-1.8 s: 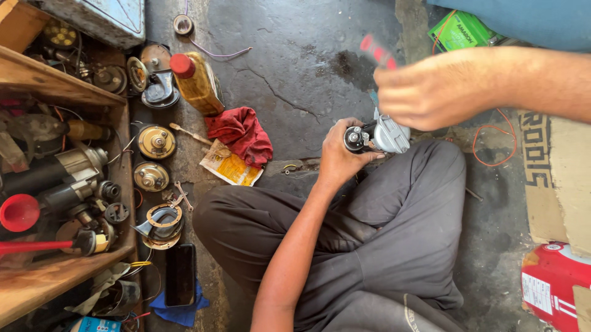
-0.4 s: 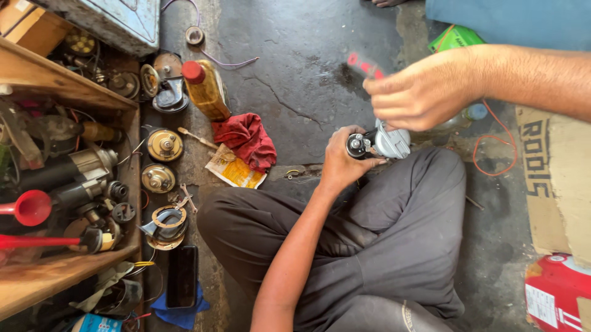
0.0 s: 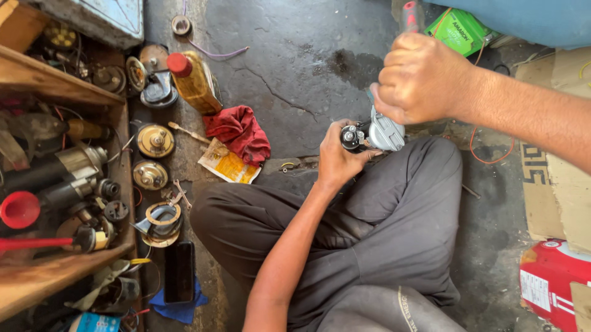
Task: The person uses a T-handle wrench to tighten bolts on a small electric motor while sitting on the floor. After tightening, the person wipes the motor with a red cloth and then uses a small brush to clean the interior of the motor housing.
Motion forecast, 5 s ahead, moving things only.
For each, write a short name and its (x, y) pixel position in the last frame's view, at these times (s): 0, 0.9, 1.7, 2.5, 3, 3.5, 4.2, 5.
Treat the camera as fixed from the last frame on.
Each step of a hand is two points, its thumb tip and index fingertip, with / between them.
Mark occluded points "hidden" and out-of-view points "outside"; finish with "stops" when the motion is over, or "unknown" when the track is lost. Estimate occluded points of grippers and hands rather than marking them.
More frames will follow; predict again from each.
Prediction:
T-handle wrench with red and grey grip: (406, 60) (458, 108) (442, 107) (432, 103) (441, 104) (407, 121) (443, 105) (463, 76)
right hand: (380, 96)/(402, 92) (418, 130)/(446, 131) (405, 133)/(433, 135) (407, 141)/(421, 134) (416, 136)/(423, 128) (427, 143)/(419, 133) (407, 133)/(433, 138) (424, 90)/(465, 100)

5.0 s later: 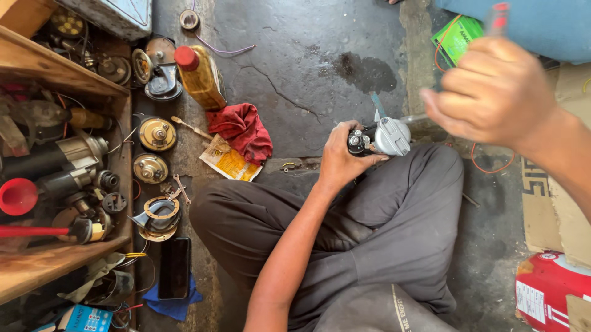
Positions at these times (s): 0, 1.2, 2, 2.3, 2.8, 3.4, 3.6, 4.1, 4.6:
T-handle wrench with red and grey grip: (471, 83) (430, 72) (417, 69) (425, 68) (453, 75) (453, 110) (439, 117) (452, 116) (487, 141)
right hand: (431, 96)/(471, 107) (395, 91)/(417, 100) (389, 107)/(423, 97) (388, 94)/(415, 101) (410, 109)/(448, 108) (416, 136)/(442, 133) (425, 163)/(438, 146) (417, 144)/(441, 145) (457, 149)/(448, 150)

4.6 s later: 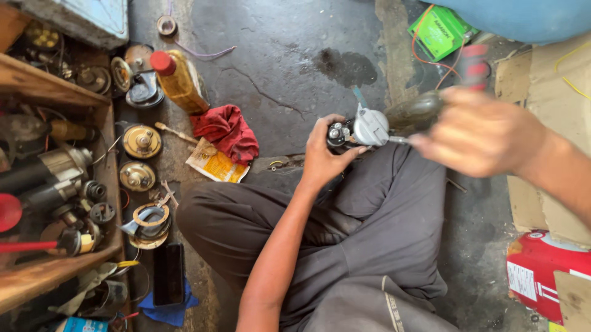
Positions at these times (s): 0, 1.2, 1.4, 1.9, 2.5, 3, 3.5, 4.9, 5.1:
T-handle wrench with red and grey grip: (462, 124) (479, 194) hidden hidden hidden hidden hidden hidden hidden
plain steel T-handle wrench: hidden hidden hidden (446, 112) (408, 106) (421, 107) (404, 101) (417, 108) (410, 109)
left hand: (362, 147)/(340, 119) (366, 146)/(347, 120) (368, 146)/(348, 116) (372, 144)/(352, 121) (378, 152)/(357, 125) (377, 147)/(351, 119) (376, 147)/(349, 120) (376, 146)/(355, 121) (375, 145)/(355, 117)
right hand: (434, 135)/(426, 136) (484, 181)/(488, 173) (523, 174)/(531, 167) (471, 86)/(500, 87) (434, 180)/(440, 89) (447, 160)/(460, 95) (408, 117)/(453, 75) (441, 118)/(458, 98) (426, 118)/(441, 98)

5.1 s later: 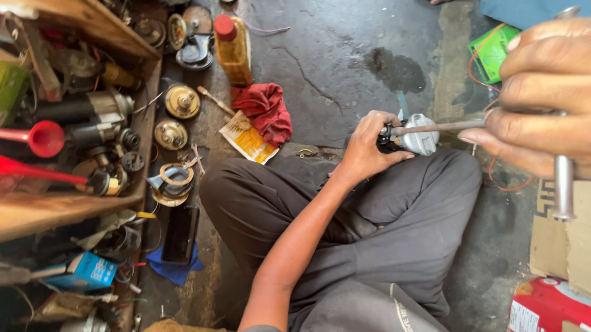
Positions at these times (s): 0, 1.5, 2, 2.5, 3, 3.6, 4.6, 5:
plain steel T-handle wrench: (471, 124) hidden (507, 263) (294, 141) stops
red cloth: (263, 112) (263, 112) (199, 124) (214, 116) (149, 126) (220, 143) (371, 224) (394, 210)
yellow and white grease packet: (248, 139) (248, 139) (248, 139) (248, 139) (228, 138) hidden (216, 150) (216, 150)
left hand: (409, 155)/(396, 123) (339, 134)/(330, 98) (194, 122)/(171, 119) (164, 95)/(170, 82) (123, 169)/(109, 141) (190, 148)/(202, 134) (331, 194)/(319, 177) (360, 202)/(356, 198)

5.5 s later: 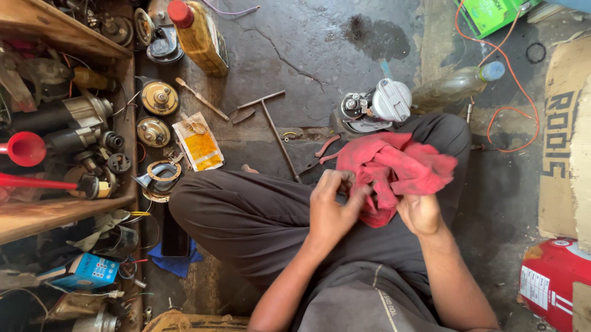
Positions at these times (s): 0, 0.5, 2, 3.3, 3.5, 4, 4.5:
black and silver starter motor: (377, 105) (377, 105) (377, 105) (373, 104) (374, 103) (327, 119) (365, 144)
red cloth: (392, 172) (397, 171) (442, 209) (418, 172) (415, 169) (397, 177) (391, 173)
left hand: (365, 193)/(350, 187) (377, 197)/(366, 193) (344, 159)/(345, 114) (356, 123)/(348, 85) (361, 116)/(356, 98) (308, 123)/(308, 118) (342, 153)/(344, 140)
right hand: (423, 172)/(387, 155) (450, 159)/(415, 143) (423, 218)/(417, 206) (389, 155)/(386, 145) (388, 151)/(386, 142) (369, 181)/(367, 172) (376, 151)/(378, 144)

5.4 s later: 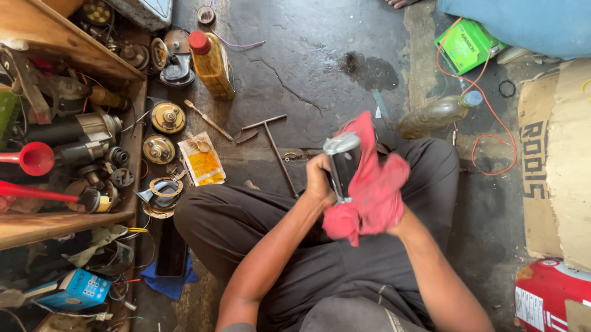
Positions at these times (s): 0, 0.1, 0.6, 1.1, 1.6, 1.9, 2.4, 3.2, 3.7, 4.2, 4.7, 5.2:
black and silver starter motor: (344, 164) (343, 161) (343, 169) (337, 177) (328, 178) (330, 176) (323, 179) (332, 184) (330, 186) (334, 185) (334, 182) (320, 182)
red cloth: (371, 187) (370, 195) (362, 194) (357, 201) (342, 196) (343, 197) (341, 191) (349, 178) (341, 178) (348, 190) (352, 195) (340, 196)
left hand: (332, 161)/(339, 155) (328, 153)/(343, 153) (328, 160)/(337, 161) (322, 163)/(341, 156) (309, 159)/(343, 163) (309, 159)/(344, 158) (305, 161)/(349, 160) (319, 161)/(353, 165) (318, 159)/(348, 156) (320, 157)/(343, 159) (312, 156)/(341, 157) (299, 156)/(333, 158)
right hand: (351, 192)/(351, 183) (347, 197)/(350, 188) (343, 192)/(345, 185) (344, 201)/(351, 158) (337, 190)/(343, 162) (341, 177)/(344, 160) (325, 202)/(343, 156) (331, 177)/(333, 148) (327, 178)/(339, 144) (346, 176)/(348, 153) (342, 179)/(343, 162) (336, 195)/(348, 158)

